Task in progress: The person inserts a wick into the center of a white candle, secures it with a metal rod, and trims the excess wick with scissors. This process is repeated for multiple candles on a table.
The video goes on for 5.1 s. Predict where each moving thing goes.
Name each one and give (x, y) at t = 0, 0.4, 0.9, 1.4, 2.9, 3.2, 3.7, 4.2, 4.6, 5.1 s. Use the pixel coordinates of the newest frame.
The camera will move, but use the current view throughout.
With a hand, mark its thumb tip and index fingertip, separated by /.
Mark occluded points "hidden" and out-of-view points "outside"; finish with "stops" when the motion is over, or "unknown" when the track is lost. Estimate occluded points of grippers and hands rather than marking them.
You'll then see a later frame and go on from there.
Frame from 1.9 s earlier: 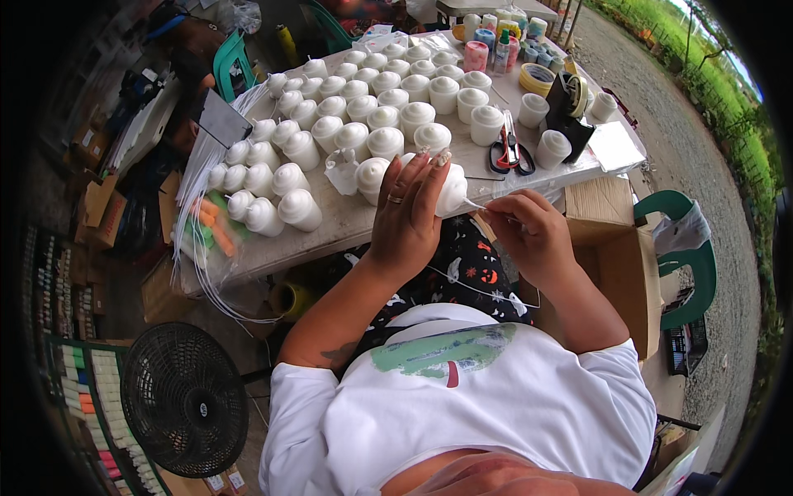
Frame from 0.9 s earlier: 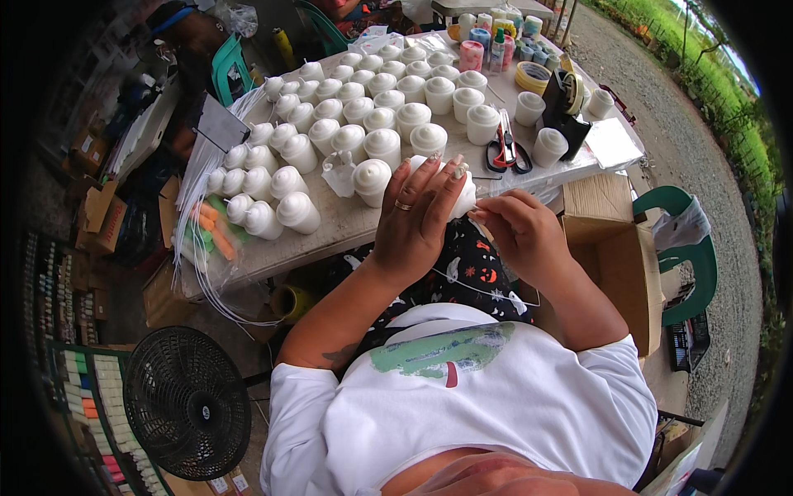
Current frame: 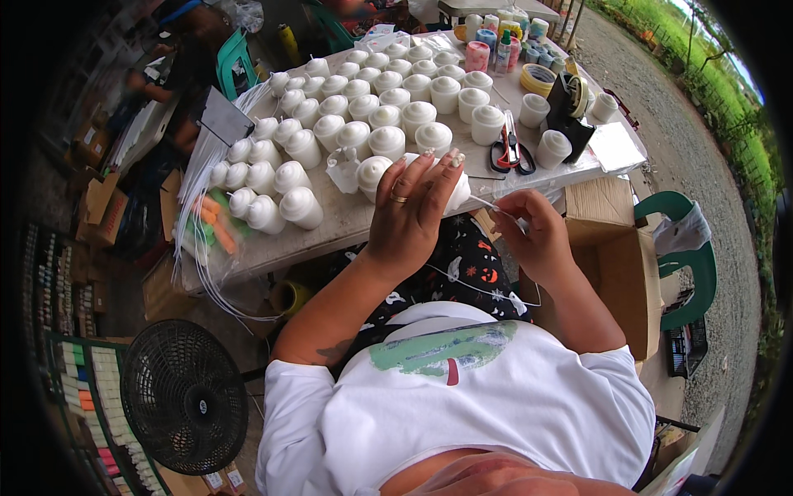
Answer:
white candle: (449, 186) (454, 186) (456, 185) (462, 196) (440, 158) (424, 146) stops
long white wick string: (483, 291) (487, 291) (490, 295) (508, 298) (491, 275) (488, 279) (485, 275) (490, 274) (485, 265) (483, 266)
left hand: (441, 197)/(458, 164) (455, 205)/(475, 173) (467, 222)/(486, 203) (446, 220)/(464, 197) (439, 177)/(446, 136) (465, 172)/(461, 161) (455, 156)/(458, 160) (478, 190)/(468, 150) (471, 177)/(466, 164) (465, 168)/(461, 173)
right hand: (495, 220)/(498, 207) (489, 214)/(493, 203) (503, 220)/(500, 204) (468, 208)/(452, 168) (478, 169)/(482, 165) (471, 174)/(472, 167) (459, 170)/(463, 161) (484, 168)/(486, 161) (482, 178)/(481, 171) (478, 180)/(479, 173)

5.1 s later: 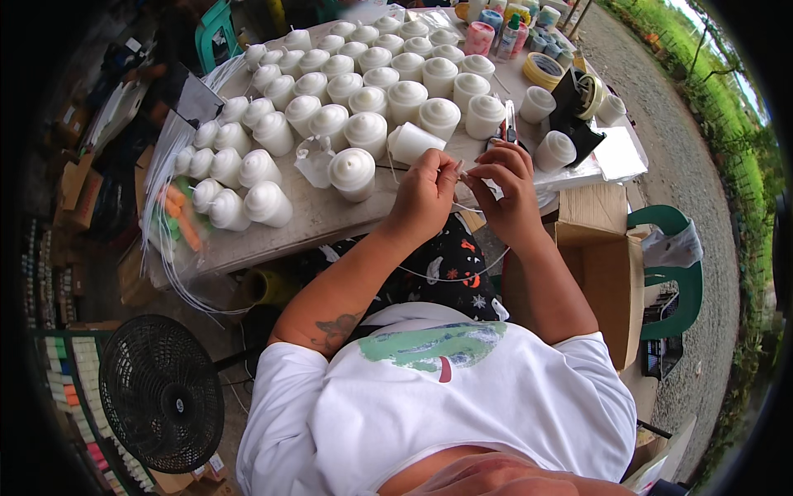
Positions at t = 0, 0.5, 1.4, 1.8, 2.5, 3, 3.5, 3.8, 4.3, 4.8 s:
white candle: (414, 145) (414, 145) (414, 145) (414, 145) (414, 145) (414, 145) (414, 145) (414, 145) (432, 153) (435, 200)
long white wick string: (468, 277) (468, 278) (457, 272) (455, 274) (461, 275) (461, 274) (462, 274) (463, 274) (467, 276) (496, 282)
left hand: (458, 166)/(452, 170) (457, 159)/(457, 166) (436, 169)/(435, 167) (435, 167)/(433, 173) (445, 176)/(438, 170) (438, 171)/(428, 159) (439, 172)/(428, 157) (439, 182)/(447, 154) (415, 161)/(437, 133) (453, 224)/(429, 142)
right hand: (471, 180)/(473, 173) (472, 178)/(470, 167) (448, 180)/(446, 182) (445, 184)/(448, 172) (459, 187)/(448, 183) (460, 189)/(460, 181) (454, 191)/(451, 181) (474, 187)/(467, 174) (477, 197)/(482, 173) (448, 228)/(447, 218)

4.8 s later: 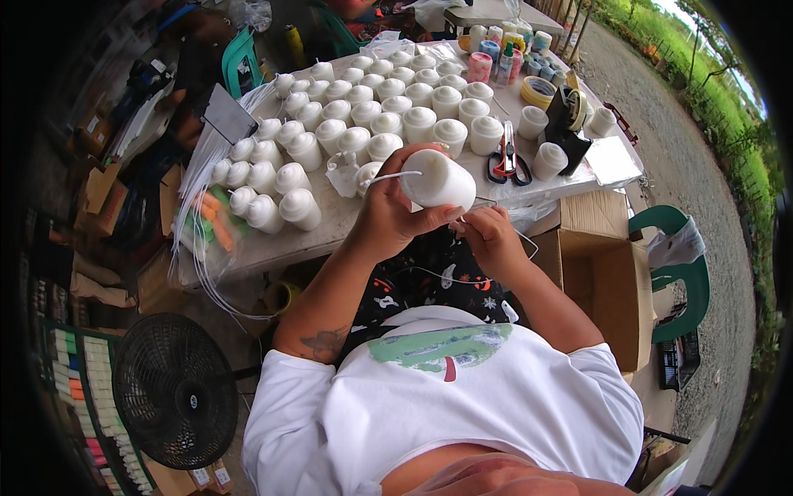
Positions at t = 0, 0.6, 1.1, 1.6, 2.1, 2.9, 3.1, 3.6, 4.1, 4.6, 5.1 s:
white candle: (439, 182) (378, 215) (417, 234) (412, 225) (428, 216) (436, 204) (438, 202) (446, 202) (450, 203) (423, 199) (426, 204)
long white wick string: (502, 278) (495, 278) (530, 267) (526, 270) (526, 272) (468, 249) (480, 252) (523, 263) (525, 263) (494, 281) (468, 282)
large dark-handled scissors: (508, 161) (508, 161) (508, 161) (499, 179) (533, 184) (453, 303) (419, 322) (406, 313) (399, 315) (505, 220) (494, 225)
red utility cutter: (503, 155) (503, 155) (506, 129) (499, 119) stops
left hand: (457, 212)/(436, 149) (379, 232)/(387, 182) (442, 270)/(425, 210) (435, 245)/(413, 204) (443, 231)/(427, 191) (445, 225)/(430, 183) (446, 222)/(430, 182) (454, 225)/(438, 178) (454, 225)/(441, 176) (436, 214)/(419, 175) (439, 224)/(426, 180)
right hand: (457, 231)/(456, 222) (498, 193)/(496, 180) (508, 151)/(506, 136) (508, 186)/(516, 179) (538, 212)/(530, 156) (465, 302)/(440, 282) (446, 307)/(413, 297) (436, 304)/(405, 296) (431, 309)/(402, 300) (499, 240)/(498, 201) (506, 238)/(526, 187)

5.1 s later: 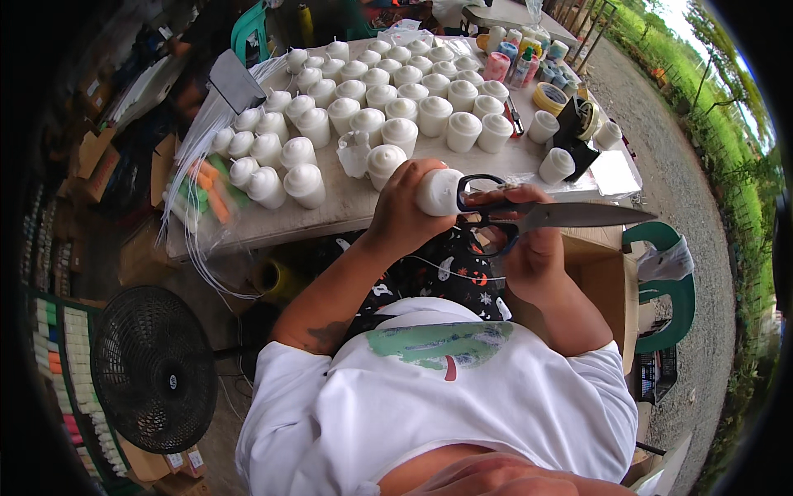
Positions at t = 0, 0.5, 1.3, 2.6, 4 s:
white candle: (441, 192) (448, 193) (417, 137) (263, 214) (246, 207)
long white wick string: (465, 277) (460, 275) (523, 252) (487, 278) (521, 255)
large dark-handled scissors: (535, 216) (540, 216) (483, 239) (519, 212) (500, 175)
left hand: (449, 214)/(443, 168) (454, 215)/(449, 169) (403, 121)/(437, 126) (275, 238)/(258, 187) (401, 257)/(402, 238)
right hand: (526, 233)/(553, 186) (512, 235)/(518, 191) (492, 272)/(465, 256) (523, 236)/(525, 198) (448, 266)/(441, 255)

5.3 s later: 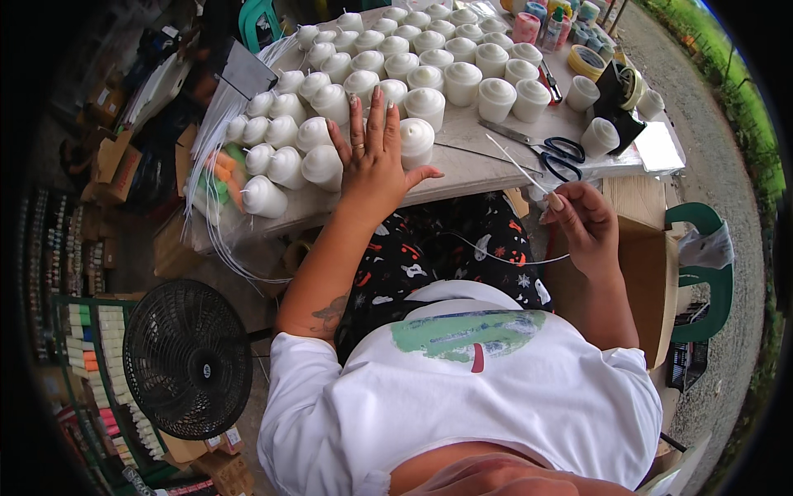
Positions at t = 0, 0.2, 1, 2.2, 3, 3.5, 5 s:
white candle: (416, 141) (435, 145) (410, 168) (444, 175) (488, 197) (582, 204) (436, 252)
long white wick string: (533, 262) (536, 259) (498, 262) (476, 254) (573, 230) (290, 243) hidden
left hand: (435, 173)/(394, 112) (448, 168)/(421, 123) (359, 145)/(422, 147) (425, 166)/(427, 153) (461, 180)/(458, 135) (97, 394)/(92, 361) (460, 265)/(405, 184)
right hand: (549, 205)/(548, 204) (559, 206)/(561, 201) (523, 232)/(532, 230) (494, 208)/(503, 201) (468, 223)/(492, 152) (559, 197)/(574, 141) (433, 272)/(443, 190)

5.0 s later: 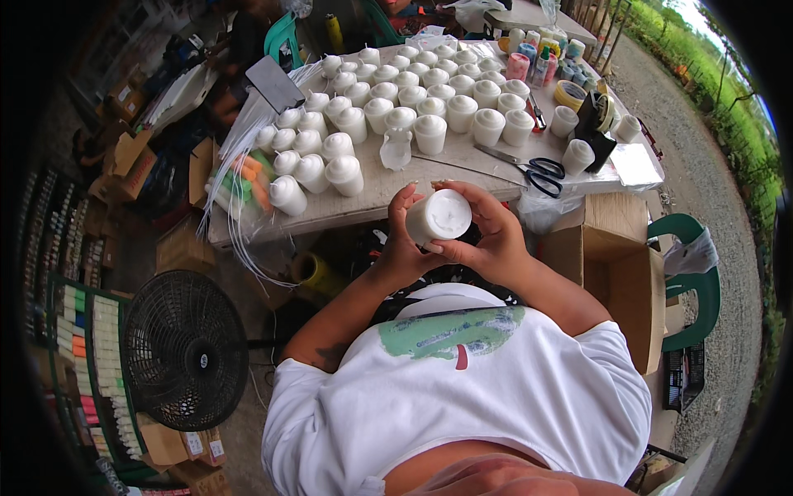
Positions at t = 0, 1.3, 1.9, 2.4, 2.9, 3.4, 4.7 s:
white candle: (439, 217) (439, 206) (432, 206) (426, 208) (425, 200) (433, 206) (436, 212)
left hand: (456, 261)/(413, 189) (452, 224)/(437, 171) (437, 219)/(425, 168) (428, 216)/(416, 170) (427, 211)/(413, 164) (429, 213)/(418, 168) (450, 233)/(435, 189)
right hand: (435, 252)/(444, 186) (466, 226)/(463, 204) (463, 235)/(462, 227) (466, 221)/(458, 220) (472, 210)/(457, 209) (463, 219)/(463, 212) (470, 191)/(452, 177)

